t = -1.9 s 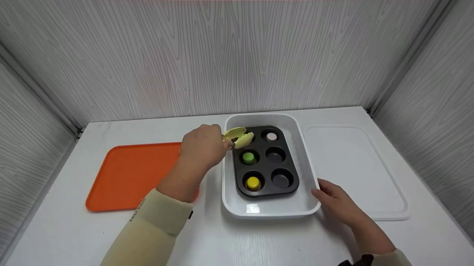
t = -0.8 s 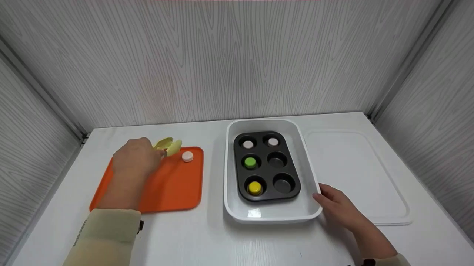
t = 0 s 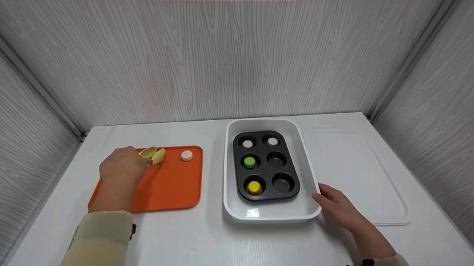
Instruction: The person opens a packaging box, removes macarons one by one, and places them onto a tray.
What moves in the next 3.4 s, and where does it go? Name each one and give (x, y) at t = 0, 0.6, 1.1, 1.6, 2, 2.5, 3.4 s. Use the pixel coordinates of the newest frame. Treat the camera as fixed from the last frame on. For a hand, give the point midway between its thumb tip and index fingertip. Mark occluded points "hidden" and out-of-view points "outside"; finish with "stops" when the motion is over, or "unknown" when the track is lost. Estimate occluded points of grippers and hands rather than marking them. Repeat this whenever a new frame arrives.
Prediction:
yellow-tipped tongs: (150, 156) (145, 151) (167, 141) (219, 126) (241, 131) (257, 132) hidden
left hand: (140, 159) (137, 157) (158, 145) (209, 126) (232, 127) (246, 131) unknown

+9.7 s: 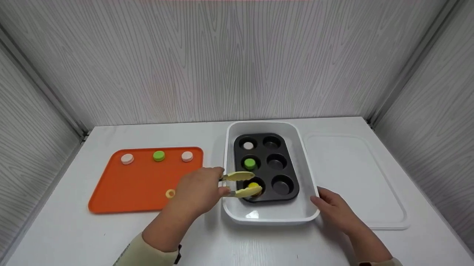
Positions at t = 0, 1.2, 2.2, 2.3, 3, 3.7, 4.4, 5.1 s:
yellow-tipped tongs: (233, 185) (245, 187) (226, 178) (221, 175) (166, 178) (166, 195) (165, 185) (228, 167)
yellow macaron: (253, 186) (253, 186) (246, 172) (241, 169) (188, 168) (183, 188) stops
left hand: (223, 183) (232, 187) (212, 175) (206, 174) (155, 179) (156, 197) (153, 187) (215, 167)

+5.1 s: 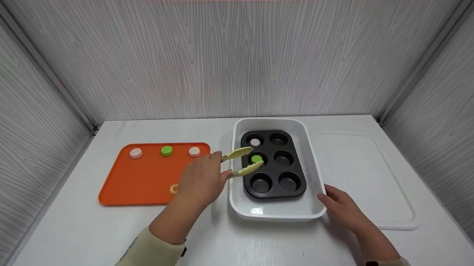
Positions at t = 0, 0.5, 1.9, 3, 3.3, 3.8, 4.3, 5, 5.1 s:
yellow-tipped tongs: (236, 163) (245, 162) (252, 161) (254, 160) (252, 161) (244, 151) (208, 150) (151, 169) (148, 171)
green macaron: (256, 159) (256, 159) (256, 159) (257, 158) (258, 158) (259, 146) (227, 139) (168, 158) (165, 161)
left hand: (222, 163) (232, 161) (239, 160) (240, 156) (238, 158) (232, 150) (196, 151) (139, 178) (135, 180)

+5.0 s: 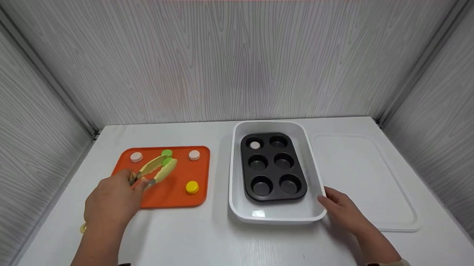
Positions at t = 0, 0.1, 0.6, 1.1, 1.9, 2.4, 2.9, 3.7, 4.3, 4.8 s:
yellow-tipped tongs: (150, 173) (148, 175) (147, 192) (146, 195) (205, 140) (244, 130) (251, 139) (253, 143) (252, 143) (247, 142)
green macaron: (167, 161) (164, 164) (162, 182) (161, 186) stops
left hand: (139, 181) (135, 184) (134, 197) (132, 198) (192, 142) (231, 129) (238, 137) (238, 139) (238, 142) (233, 139)

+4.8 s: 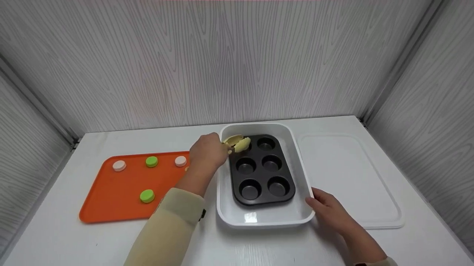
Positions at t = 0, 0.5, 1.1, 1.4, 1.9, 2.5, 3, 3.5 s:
yellow-tipped tongs: (234, 146) (213, 139) (172, 149) (139, 164) (94, 191) (94, 208) (90, 204) hidden
pale pink macaron: (241, 142) (225, 131) (189, 139) (156, 149) (111, 179) (108, 198) (113, 200) (113, 200)
left hand: (220, 143) (201, 138) (158, 150) (125, 168) (79, 197) (79, 216) (74, 212) unknown

